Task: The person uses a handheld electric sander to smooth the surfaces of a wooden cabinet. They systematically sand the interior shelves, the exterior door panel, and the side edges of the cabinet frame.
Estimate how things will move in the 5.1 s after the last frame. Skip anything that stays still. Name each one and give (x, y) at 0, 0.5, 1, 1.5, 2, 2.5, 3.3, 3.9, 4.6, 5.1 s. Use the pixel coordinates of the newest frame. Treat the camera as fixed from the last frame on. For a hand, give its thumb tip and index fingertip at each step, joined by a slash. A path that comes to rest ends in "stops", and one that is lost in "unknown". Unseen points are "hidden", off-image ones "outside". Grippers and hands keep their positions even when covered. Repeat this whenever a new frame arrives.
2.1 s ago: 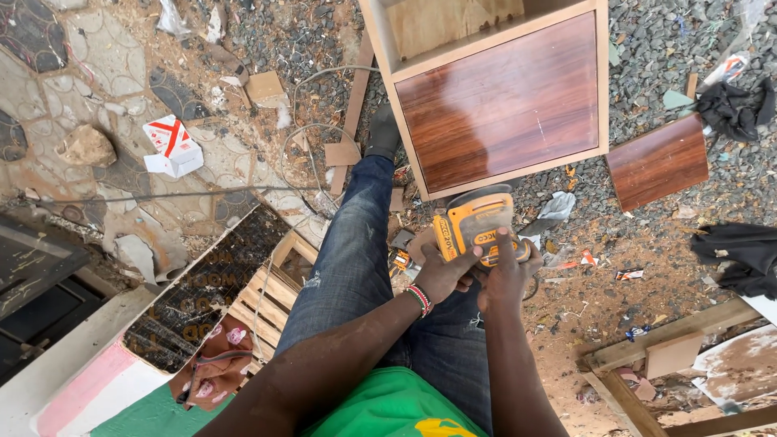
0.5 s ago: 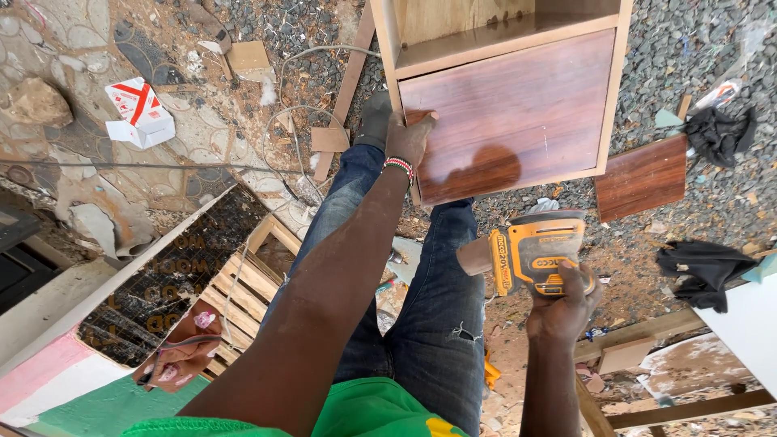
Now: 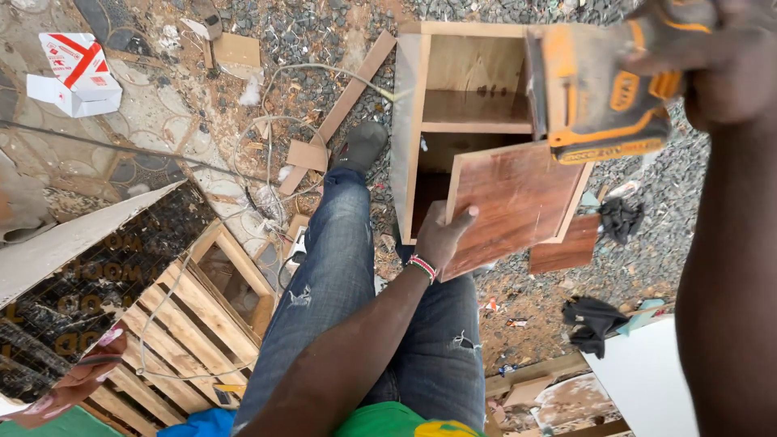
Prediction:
orange and grey electric sander: (607, 91) (487, 93) (491, 101) (487, 105) (494, 104) (474, 109) (481, 106) (488, 107) (510, 108) (494, 109)
glossy reddish-brown cabinet door: (510, 206) (509, 193) (508, 186) (509, 196) stops
left hand: (475, 208)/(465, 213) (473, 200)/(474, 189) (477, 200)/(478, 199) (425, 198)/(424, 216) (505, 95)/(502, 81) (485, 87)/(467, 84) (491, 88)/(481, 88) (503, 86)/(474, 88) (527, 88)/(504, 90) (510, 90)/(496, 94)
right hand: (627, 61)/(647, 33) (430, 68)/(439, 76) (452, 81)/(453, 88) (445, 85)/(441, 93) (449, 87)/(451, 93) (428, 90)/(433, 90) (435, 93)/(439, 94) (443, 90)/(450, 90) (469, 88)/(473, 88) (454, 89)/(456, 91)

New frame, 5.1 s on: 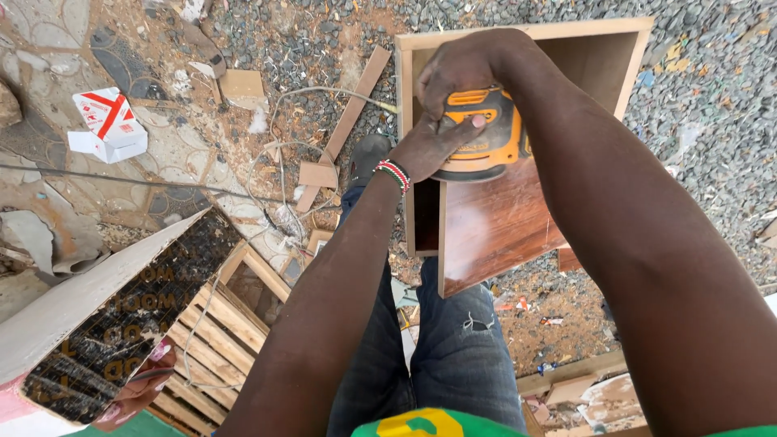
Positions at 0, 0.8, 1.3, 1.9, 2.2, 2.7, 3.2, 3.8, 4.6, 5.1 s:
orange and grey electric sander: (478, 131) (487, 125) (494, 128) (493, 128) (467, 135) (470, 131) (469, 138) (474, 132) (678, 233) (613, 327)
glossy reddish-brown cabinet door: (501, 222) (501, 222) (501, 222) (501, 222) (501, 222) (501, 222) (501, 222) (501, 222) (516, 203) (513, 197)
left hand: (487, 116)/(484, 111) (487, 112)/(480, 96) (493, 114)/(482, 96) (494, 116)/(486, 105) (474, 118)/(462, 94) (476, 117)/(464, 98) (477, 120)/(456, 95) (478, 117)/(464, 109) (449, 206)/(440, 187) (427, 195)/(395, 179)
right hand: (433, 115)/(439, 115) (438, 111)/(442, 111) (440, 107)/(445, 106) (442, 109)/(448, 106) (418, 112)/(428, 110) (418, 114)/(426, 113) (433, 113)/(424, 125) (422, 118)/(427, 117) (665, 187)/(661, 176) (615, 294)/(611, 288)

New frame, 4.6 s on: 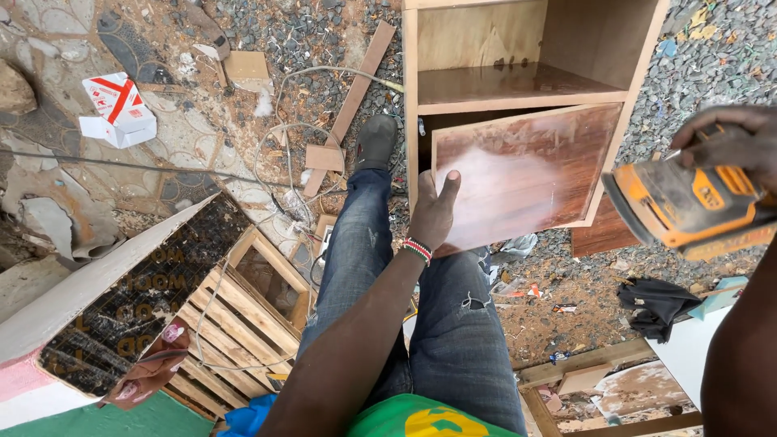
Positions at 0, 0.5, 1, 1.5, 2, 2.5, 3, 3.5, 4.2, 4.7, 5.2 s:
orange and grey electric sander: (692, 204) (624, 306) (590, 324) (564, 303) (553, 304) (565, 303) (612, 180) (474, 71) (472, 79) (485, 78) (479, 77)
glossy reddish-brown cabinet door: (520, 176) (517, 170) (517, 158) (516, 161) (515, 158) (515, 158) (506, 162) (519, 164) (515, 171) stops
left hand: (451, 184)/(443, 163) (430, 173)/(397, 158) (431, 155)/(412, 151) (433, 157)/(411, 153) (432, 161)/(412, 148) (429, 169)/(405, 149) (449, 159)/(418, 147) (446, 169)/(432, 183) (443, 179)/(437, 180) (443, 181)/(436, 171) (448, 182)/(438, 164)
right hand: (678, 156)/(674, 144) (625, 272)/(622, 267) (597, 299)/(596, 301) (587, 287)/(595, 288) (574, 291)/(585, 291) (591, 291)/(600, 293) (655, 155)/(664, 146) (415, 48)/(434, 45) (425, 64)/(437, 67) (435, 69)/(447, 65) (431, 67)/(444, 67)

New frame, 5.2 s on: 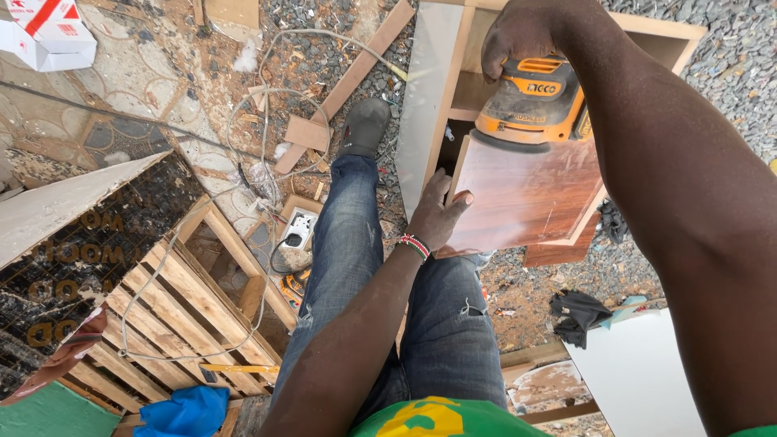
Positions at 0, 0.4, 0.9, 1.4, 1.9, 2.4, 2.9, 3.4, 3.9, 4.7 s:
orange and grey electric sander: (534, 102) (538, 110) (530, 106) (528, 101) (526, 101) (525, 100) (532, 102) (529, 107) (593, 196) (532, 329)
glossy reddish-brown cabinet door: (526, 195) (527, 199) (527, 199) (527, 194) (527, 194) (526, 194) (527, 195) (526, 198) (513, 189) (515, 181)
left hand: (471, 198)/(452, 175) (471, 198)/(451, 176) (472, 197)/(453, 175) (472, 197)/(458, 179) (471, 197)/(455, 177) (472, 197)/(459, 181) (471, 197)/(457, 180) (471, 198)/(456, 180) (443, 187)/(425, 187) (433, 176)/(407, 165)
right hand: (489, 80)/(497, 82) (491, 83)/(499, 87) (487, 81)/(498, 81) (484, 78)/(506, 77) (480, 77)/(501, 76) (483, 78)/(507, 63) (491, 75)/(513, 73) (494, 78)/(513, 76) (579, 156)/(569, 159) (563, 309)/(560, 308)

